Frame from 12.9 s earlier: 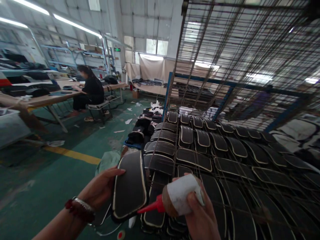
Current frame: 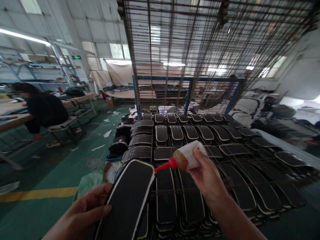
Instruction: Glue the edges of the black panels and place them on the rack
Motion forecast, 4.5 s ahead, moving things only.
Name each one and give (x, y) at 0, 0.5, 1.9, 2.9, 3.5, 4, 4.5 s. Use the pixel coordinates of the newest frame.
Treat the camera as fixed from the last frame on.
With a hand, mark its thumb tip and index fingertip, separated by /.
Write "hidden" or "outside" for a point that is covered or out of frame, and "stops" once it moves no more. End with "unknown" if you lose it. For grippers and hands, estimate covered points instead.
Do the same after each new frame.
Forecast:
glue bottle with red nozzle: (187, 157) (180, 168) (166, 197) (161, 194) (157, 187) (155, 192) (154, 198)
black panel with white trim: (126, 202) (123, 206) (103, 225) (107, 210) (95, 187) (126, 175) (124, 190)
left hand: (116, 206)/(118, 191) (116, 204)/(117, 190) (91, 212)/(93, 201) (90, 219)/(86, 214) (96, 205)/(90, 199) (126, 193)/(132, 180) unknown
right hand: (195, 148)/(192, 150) (188, 160)/(187, 158) (177, 192)/(173, 170) (172, 190)/(170, 171) (164, 177)/(157, 178) unknown

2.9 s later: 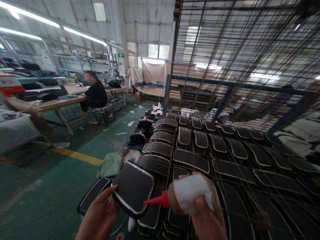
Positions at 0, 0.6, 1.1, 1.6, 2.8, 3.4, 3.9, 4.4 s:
glue bottle with red nozzle: (187, 195) (180, 186) (180, 190) (180, 195) (216, 164) (208, 172) (197, 185) (193, 205)
black panel with white trim: (133, 188) (126, 165) (152, 164) (153, 177) (149, 191) (148, 192) (141, 200) (136, 200)
left hand: (120, 189)/(119, 184) (125, 180)/(122, 173) (151, 180)/(155, 171) unknown
right hand: (202, 196)/(198, 176) (190, 179)/(181, 177) unknown

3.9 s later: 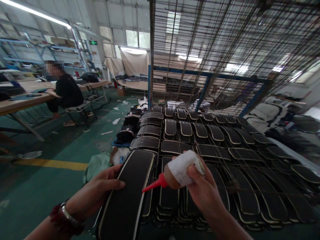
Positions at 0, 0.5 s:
glue bottle with red nozzle: (180, 171) (176, 189)
left hand: (129, 185)/(138, 168) (125, 179)/(131, 165)
right hand: (191, 166)/(189, 155) (187, 187)/(183, 163)

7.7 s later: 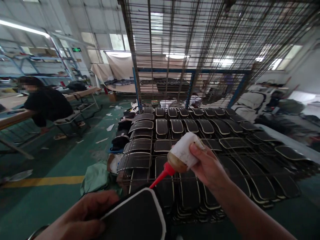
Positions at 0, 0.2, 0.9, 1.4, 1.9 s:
glue bottle with red nozzle: (183, 153) (185, 156) (188, 163) (188, 158) (182, 156)
black panel with white trim: (132, 221) (134, 222) (127, 219) (124, 200) (123, 199)
left hand: (104, 230)/(121, 218) (104, 232)/(120, 220) (104, 223)/(117, 215) (108, 207)/(114, 189) (112, 205)/(117, 189)
right hand: (191, 144)/(188, 142) (193, 147)/(189, 143) (195, 153)/(189, 146) (195, 149)/(192, 146) (189, 148)/(187, 147)

